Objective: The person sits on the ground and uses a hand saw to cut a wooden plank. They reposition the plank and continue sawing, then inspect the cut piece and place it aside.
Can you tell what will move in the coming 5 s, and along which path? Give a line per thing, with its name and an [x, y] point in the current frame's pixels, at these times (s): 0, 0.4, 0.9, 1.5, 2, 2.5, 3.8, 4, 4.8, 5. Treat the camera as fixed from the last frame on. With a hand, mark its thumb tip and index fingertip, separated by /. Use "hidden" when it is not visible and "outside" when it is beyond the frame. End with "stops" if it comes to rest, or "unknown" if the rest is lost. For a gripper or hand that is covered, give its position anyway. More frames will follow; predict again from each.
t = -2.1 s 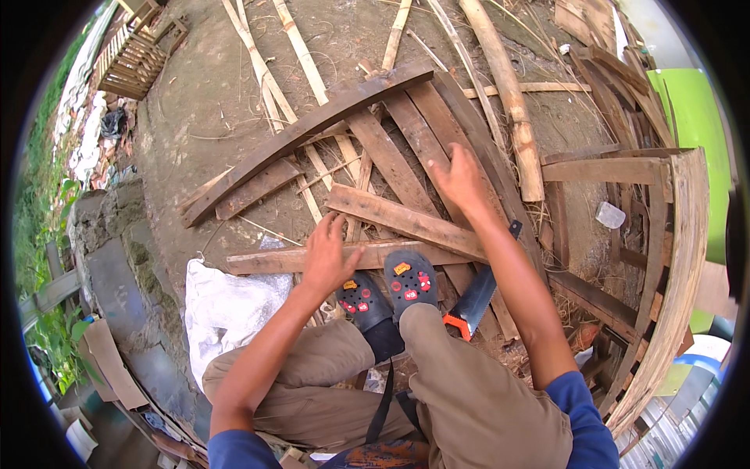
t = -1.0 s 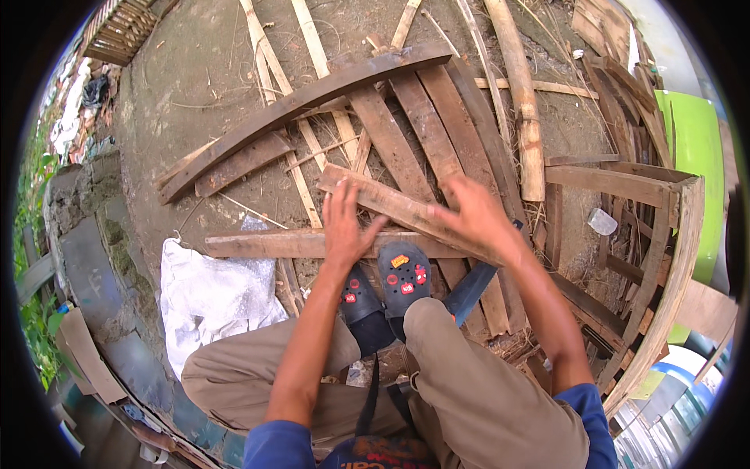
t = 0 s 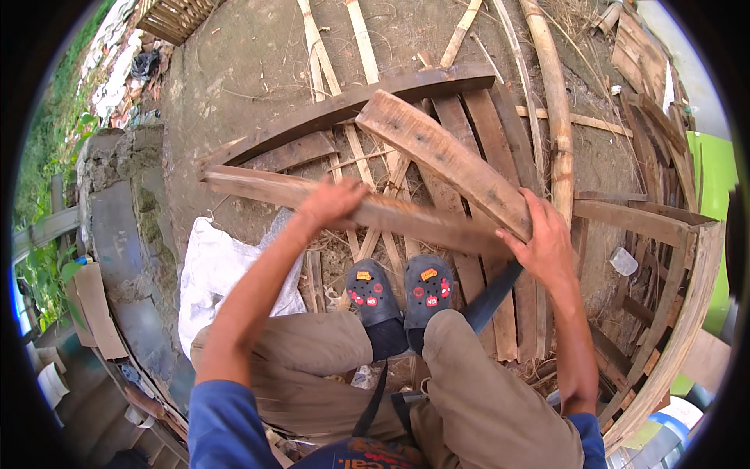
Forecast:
short wooden plank: [451, 161] [461, 147] [407, 158] [369, 201] [368, 193] [360, 196] [335, 301] [314, 294] [309, 287] [300, 289]
medium-length brown wooden plank: [352, 208] [314, 153] [278, 198] [308, 367] stops
long dark wooden plank: [483, 211] [483, 211] [483, 211] [487, 202] [481, 192] [492, 208] [507, 281] [507, 281] [507, 281] [502, 276]
hand saw with orange handle: [490, 299] [490, 299] [490, 299] [490, 299] [490, 299] [490, 299] [497, 350] [519, 366] [467, 401] [467, 401]
left hand: [351, 227]/[361, 191] [238, 227]/[228, 193] [326, 201]/[307, 173] [371, 177]/[369, 181] [374, 178]/[368, 180] [365, 179]/[361, 182] [268, 277]/[293, 199] [247, 273]/[271, 202] [282, 260]/[290, 225] [275, 265]/[284, 234]
right hand: [503, 234]/[526, 189] [481, 240]/[515, 203] [415, 241]/[447, 209] [466, 196]/[488, 177] [459, 180]/[483, 163] [473, 194]/[494, 180] [487, 318]/[487, 313] [511, 324]/[506, 323] [483, 295]/[507, 284] [491, 292]/[518, 284]

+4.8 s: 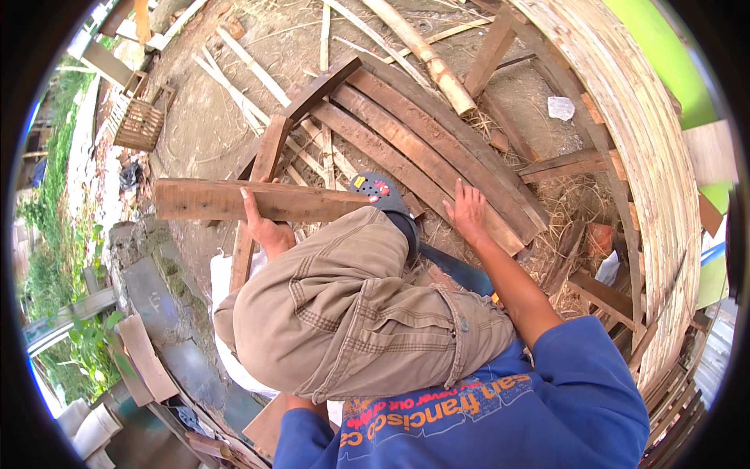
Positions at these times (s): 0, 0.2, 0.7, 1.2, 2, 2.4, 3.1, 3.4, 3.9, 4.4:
short wooden plank: [264, 202] [261, 209] [273, 202] [272, 200] [263, 209] [255, 207] [234, 198] [225, 217] [225, 221] [230, 202]
long dark wooden plank: [424, 158] [419, 155] [425, 158] [424, 157] [418, 155] [412, 159] [427, 123] [419, 5] outside outside
left hand: [243, 190]/[249, 182] [242, 199]/[249, 192] [258, 189]/[259, 186] [259, 188]/[257, 185] [252, 198]/[253, 194] [249, 197]/[249, 194] [241, 191]/[243, 188] [227, 206]/[229, 200] [224, 209]/[232, 203] [239, 197]/[241, 192]
right hand: [449, 202]/[462, 180] [453, 194]/[471, 174] [456, 209]/[478, 191] [451, 209]/[472, 198] [452, 196]/[471, 190] [457, 184]/[477, 191] [509, 211]/[512, 216] [441, 116]/[448, 99] [395, 103]/[415, 78] [409, 96]/[427, 79]

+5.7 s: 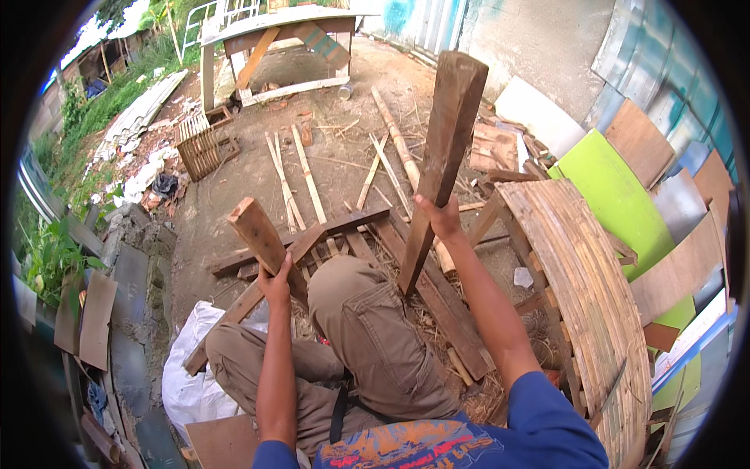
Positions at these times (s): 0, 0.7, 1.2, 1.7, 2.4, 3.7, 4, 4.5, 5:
short wooden plank: [270, 249] [271, 247] [244, 195] [190, 142] [197, 85] [217, 166] [238, 184] [301, 269] [304, 301]
long dark wooden plank: [439, 170] [421, 175] [378, 139] [354, 149] [388, 144] [415, 156] [423, 143] [409, 140] [453, 146]
left hand: [287, 257]/[276, 251] [292, 250]/[277, 241] [256, 211]/[238, 152] [201, 163]/[245, 88] [209, 113]/[278, 40] [227, 184]/[271, 109] [237, 205]/[262, 136] [303, 291]/[295, 258] [339, 283]/[338, 287]
right hand: [420, 188]/[423, 183] [404, 198]/[409, 193] [369, 183]/[371, 169] [349, 196]/[359, 177] [372, 196]/[381, 181] [398, 174]/[418, 167] [411, 151]/[424, 145] [393, 144]/[415, 141] [496, 103]/[503, 109]

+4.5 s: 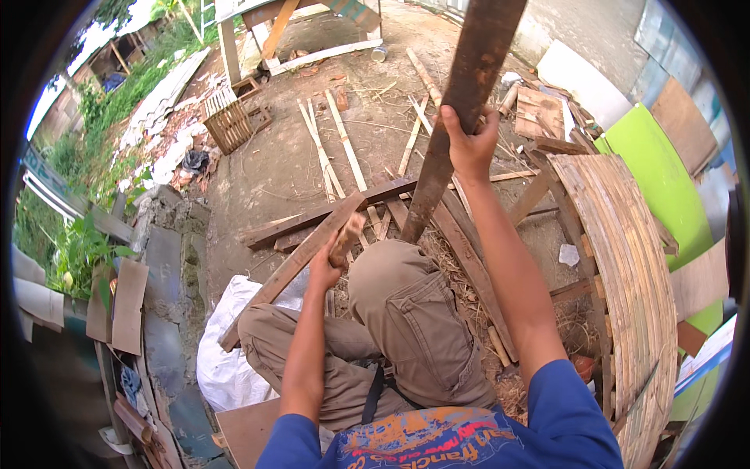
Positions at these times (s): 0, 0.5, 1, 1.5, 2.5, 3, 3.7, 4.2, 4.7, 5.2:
short wooden plank: [345, 240] [348, 273] [341, 272] [341, 272] [341, 272] [341, 272] [341, 272] [341, 272] [341, 272] hidden
long dark wooden plank: [463, 106] [513, 115] [392, 179] [362, 238] [596, 231] [393, 198] [335, 242] [344, 232] [340, 237] [347, 236]
machete: [636, 396] [636, 396] [636, 396] [636, 396] [657, 380] [475, 262] [396, 257] [446, 256] [407, 267] [448, 254]
left hand: [346, 263]/[338, 229] [385, 254]/[383, 258] [242, 243]/[267, 206] [226, 260]/[244, 227] [618, 245]/[603, 190] [374, 186]/[359, 163] [300, 250]/[267, 214] [294, 244]/[262, 206] [286, 253]/[258, 215] [287, 251]/[261, 218]
right hand: [445, 110]/[469, 107] [562, 71]/[568, 77] [510, 139]/[488, 143] [450, 269]/[446, 278] [632, 396]/[630, 402] [478, 308]/[486, 302] [435, 300]/[445, 297] [457, 301]/[465, 301] [450, 302]/[455, 299] [461, 291]/[469, 287]

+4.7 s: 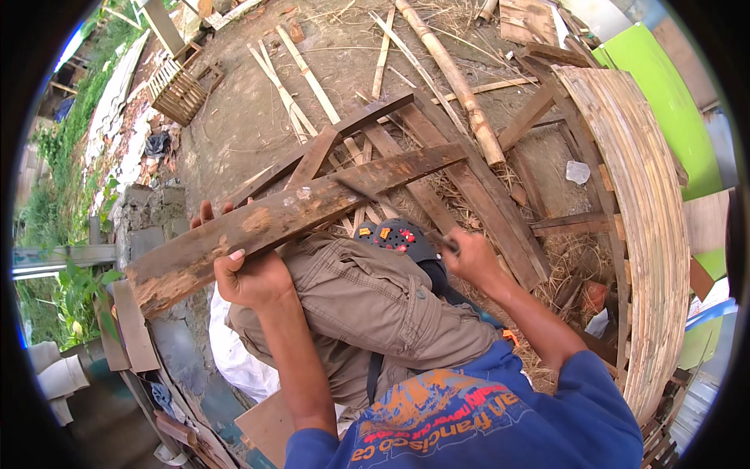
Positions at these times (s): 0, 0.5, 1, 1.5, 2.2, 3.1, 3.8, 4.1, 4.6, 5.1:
long dark wooden plank: [299, 209] [308, 203] [306, 210] [308, 204] [306, 205] [313, 205] [307, 209] [305, 207] [317, 201] [314, 200]
machete: [393, 211] [439, 187] [382, 197] [439, 160] [468, 164] [451, 171] [439, 176] [460, 169] stops
left hand: [237, 255]/[198, 214] [240, 248]/[204, 214] [240, 258]/[202, 220] [240, 255]/[205, 219] [238, 255]/[204, 219] [237, 259]/[201, 221] [244, 258]/[205, 220] [244, 261]/[205, 221] [249, 248]/[217, 211] [250, 250]/[218, 211]
right hand: [449, 242]/[455, 237] [460, 226]/[469, 220] [440, 226]/[448, 218] [458, 204]/[469, 202] [479, 199]/[486, 195] [483, 215]/[492, 213] [471, 207]/[479, 204] [483, 205]/[492, 205] [481, 200]/[490, 199] [475, 200]/[484, 198]

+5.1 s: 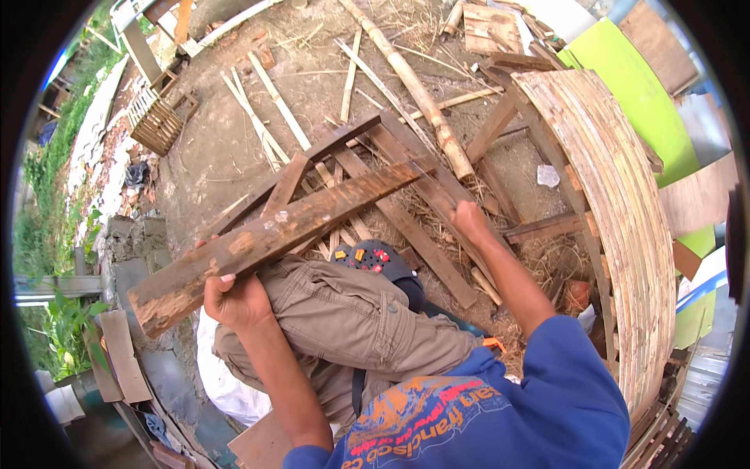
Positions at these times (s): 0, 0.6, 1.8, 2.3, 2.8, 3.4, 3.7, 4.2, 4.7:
long dark wooden plank: [285, 229] [284, 227] [258, 212] [255, 213] [245, 217] [235, 242] [234, 253] [229, 253] [228, 237]
machete: [431, 182] [424, 175] [396, 205] [413, 209] [402, 202] [371, 228] [358, 246] [361, 235] [294, 247]
left hand: [227, 280]/[196, 244] [225, 282]/[191, 248] [195, 210]/[166, 193] [206, 222]/[175, 197] [212, 232]/[164, 199] [231, 274]/[164, 195] [240, 298]/[184, 215] [239, 298]/[200, 213] [161, 286]/[157, 229]
right hand: [445, 214]/[455, 211] [445, 204]/[455, 202] [411, 244]/[423, 245] [425, 246]/[432, 245] [424, 236]/[431, 236] [402, 268]/[412, 269] [401, 281]/[409, 277] [433, 263]/[439, 248] [361, 295]/[375, 286]

